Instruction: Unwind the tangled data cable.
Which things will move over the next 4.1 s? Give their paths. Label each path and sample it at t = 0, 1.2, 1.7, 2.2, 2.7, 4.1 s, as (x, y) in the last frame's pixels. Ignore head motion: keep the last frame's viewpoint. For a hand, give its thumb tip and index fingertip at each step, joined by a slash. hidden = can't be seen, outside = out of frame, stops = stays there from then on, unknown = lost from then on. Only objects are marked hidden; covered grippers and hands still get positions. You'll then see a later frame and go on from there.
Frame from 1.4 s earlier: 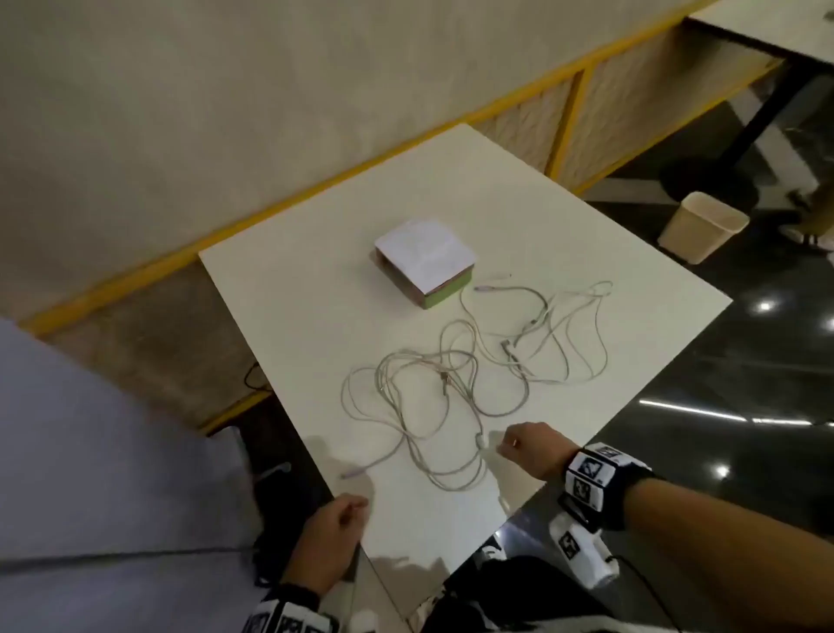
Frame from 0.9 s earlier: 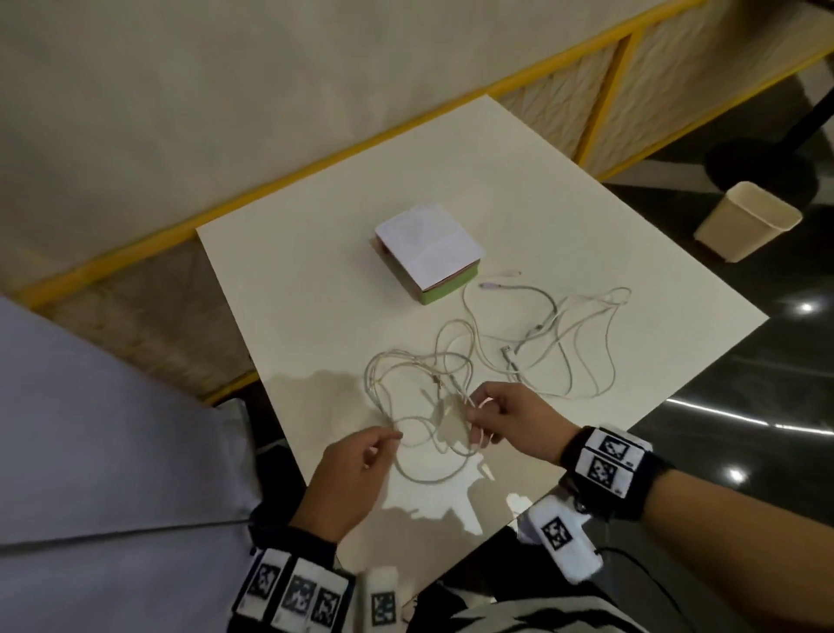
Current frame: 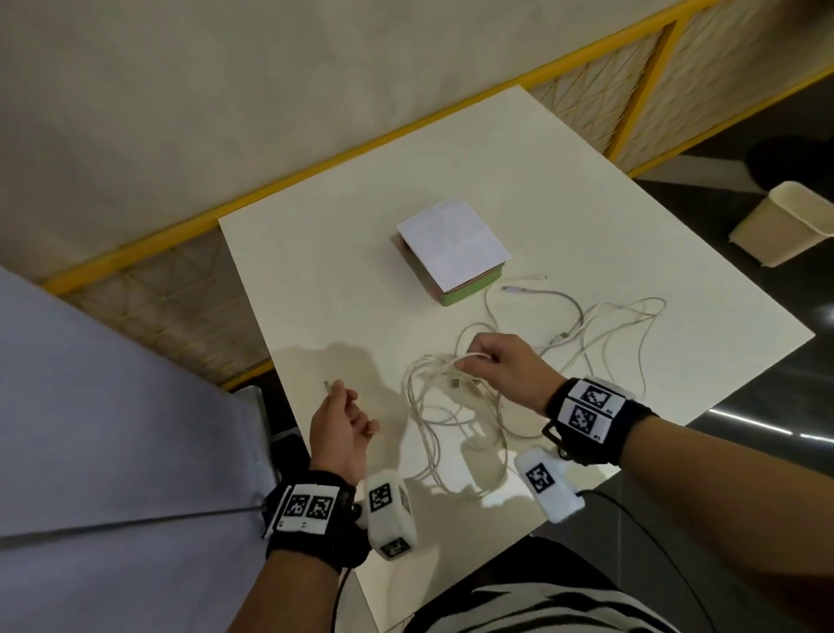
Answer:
bunch of white and grey data cables: (469, 398) (416, 353) (429, 366) (422, 369) (465, 386) (444, 368)
left hand: (341, 383)/(355, 400) (402, 349)/(411, 364) (317, 299)/(337, 345) (332, 306)/(342, 355) (341, 418)/(340, 424) (293, 395)/(320, 399)
right hand: (458, 359)/(479, 371) (377, 336)/(373, 339) (450, 364)/(438, 361) (398, 324)/(396, 305) (533, 381)/(544, 389) (350, 364)/(347, 371)

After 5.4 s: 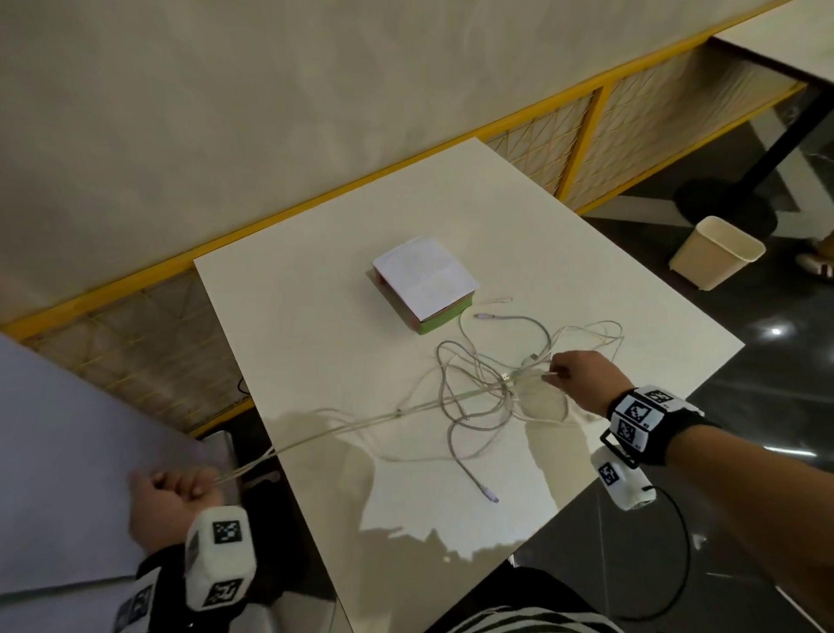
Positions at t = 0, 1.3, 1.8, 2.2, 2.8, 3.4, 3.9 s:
left hand: (167, 463)/(159, 489) (204, 452)/(199, 464) (209, 421)/(206, 442) (213, 429)/(226, 439) (272, 372)/(286, 385) (336, 355)/(338, 394) (307, 363)/(319, 385)
right hand: (546, 377)/(559, 382) (588, 235)/(583, 249) (571, 376)/(547, 370) (501, 345)/(499, 336) (510, 298)/(510, 311) (423, 321)/(420, 332) (421, 438)/(411, 429)

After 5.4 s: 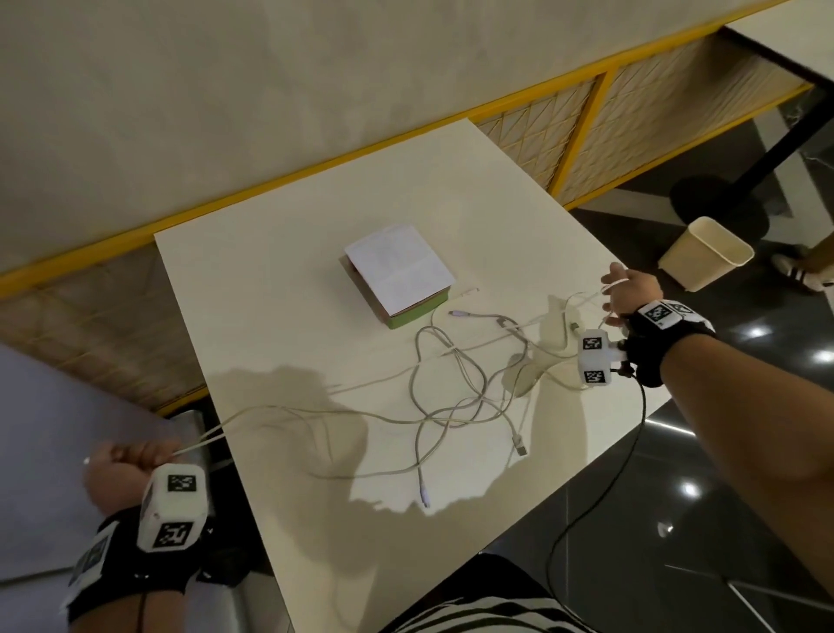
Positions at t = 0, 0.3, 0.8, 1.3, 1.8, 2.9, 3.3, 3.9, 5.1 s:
bunch of white and grey data cables: (443, 405) (442, 402) (446, 400) (448, 405) (437, 411) (372, 386) (379, 382) (414, 406) (386, 403)
left hand: (140, 437)/(128, 468) (128, 448)/(121, 479) (132, 436)/(132, 458) (145, 434)/(156, 460) (167, 422)/(160, 449) (263, 327)/(298, 342) (269, 335)/(290, 359) (187, 348)/(204, 374) (321, 324)/(319, 361)
right hand: (614, 260)/(602, 281) (619, 246)/(614, 265) (594, 248)/(591, 233) (590, 346)/(575, 331) (532, 319)/(523, 305) (358, 341)/(352, 339) (356, 392)/(361, 390) (518, 309)/(524, 312) (397, 318)/(408, 336)

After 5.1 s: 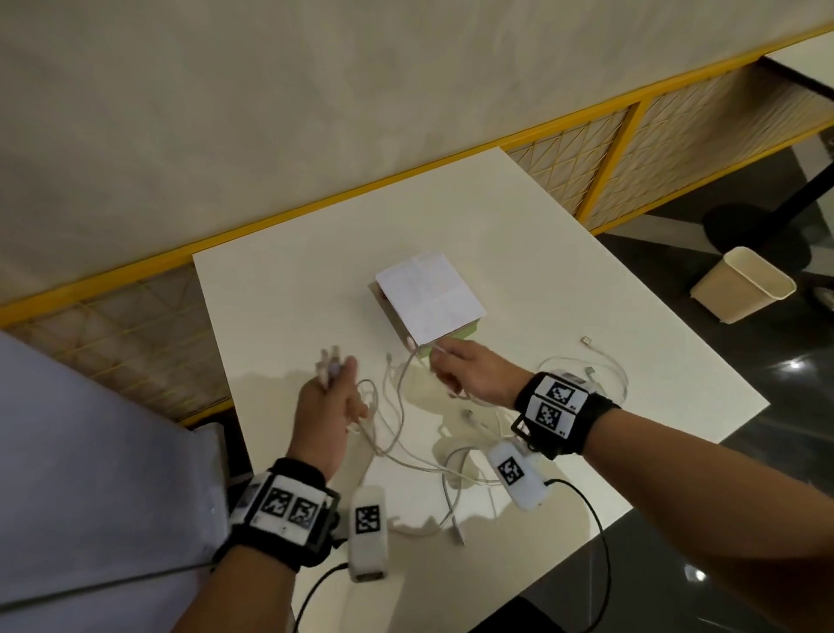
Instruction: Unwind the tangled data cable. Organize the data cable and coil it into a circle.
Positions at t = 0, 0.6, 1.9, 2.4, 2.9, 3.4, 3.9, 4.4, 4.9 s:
bunch of white and grey data cables: (417, 444) (421, 437) (400, 453) (394, 443) (408, 449) (380, 458) (382, 467) (413, 451) (408, 476)
left hand: (355, 358)/(352, 398) (324, 360)/(337, 374) (233, 384)/(248, 397) (215, 399)/(231, 411) (186, 430)/(199, 446) (177, 441)/(191, 463) (269, 390)/(277, 412) (337, 370)/(347, 381) (331, 389)/(324, 433)
right hand: (430, 355)/(441, 375) (448, 404)/(475, 415) (436, 433)/(431, 437) (496, 322)/(493, 323) (543, 404)/(545, 399) (439, 391)/(434, 383) (468, 324)/(453, 336) (428, 393)/(416, 405) (441, 460)/(435, 477)

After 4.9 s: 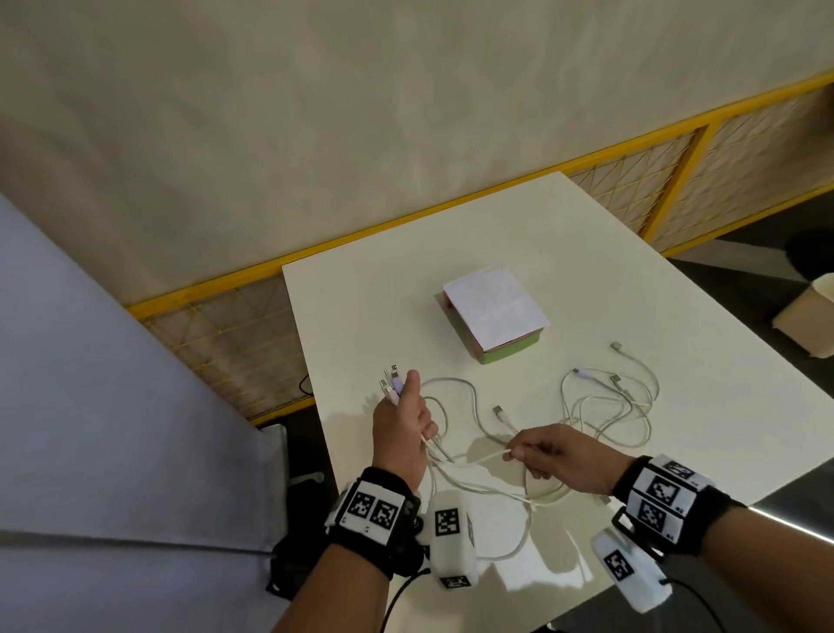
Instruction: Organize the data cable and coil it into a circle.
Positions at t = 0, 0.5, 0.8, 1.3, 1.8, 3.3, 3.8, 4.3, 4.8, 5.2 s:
bunch of white and grey data cables: (482, 459) (481, 491) (471, 493) (451, 447) (435, 434) (454, 408) (449, 420) (428, 400) (443, 400) (425, 399)
left hand: (414, 375)/(408, 411) (443, 398)/(449, 429) (435, 415)/(440, 425) (393, 382)/(371, 415) (332, 381)/(355, 388) (371, 381)/(414, 368) (378, 374)/(391, 401) (338, 358)/(361, 368) (484, 404)/(493, 408) (432, 375)/(448, 394)
right hand: (512, 450)/(507, 465) (434, 400)/(415, 373) (426, 410)/(405, 382) (404, 454)/(429, 458) (437, 436)/(464, 454) (462, 410)/(493, 433) (464, 428)/(485, 440) (521, 411)/(541, 432) (494, 397)/(509, 421) (476, 419)/(487, 424)

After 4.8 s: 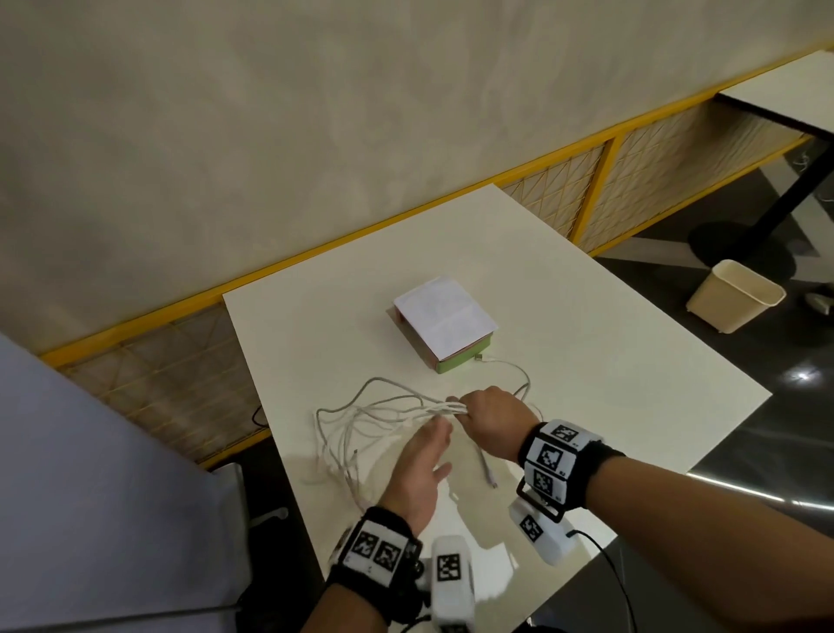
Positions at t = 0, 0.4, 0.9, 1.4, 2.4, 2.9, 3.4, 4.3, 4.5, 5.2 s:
bunch of white and grey data cables: (404, 414) (386, 415) (383, 423) (388, 422) (402, 426) (395, 414) (393, 407) (374, 414) stops
left hand: (444, 413)/(453, 415) (390, 391)/(408, 407) (351, 388)/(361, 406) (346, 381)/(356, 402) (334, 373)/(345, 398) (321, 369)/(331, 393) (321, 364)/(329, 388) (272, 379)/(281, 395) (280, 376)/(286, 392) (304, 369)/(303, 391)
right hand: (453, 404)/(470, 426) (438, 428)/(449, 432) (469, 450)/(464, 424) (470, 433)/(462, 437) (492, 403)/(475, 389) (534, 402)/(514, 363) (527, 395)/(512, 370) (564, 405)/(547, 414) (565, 420)/(559, 426) (450, 422)/(436, 413)

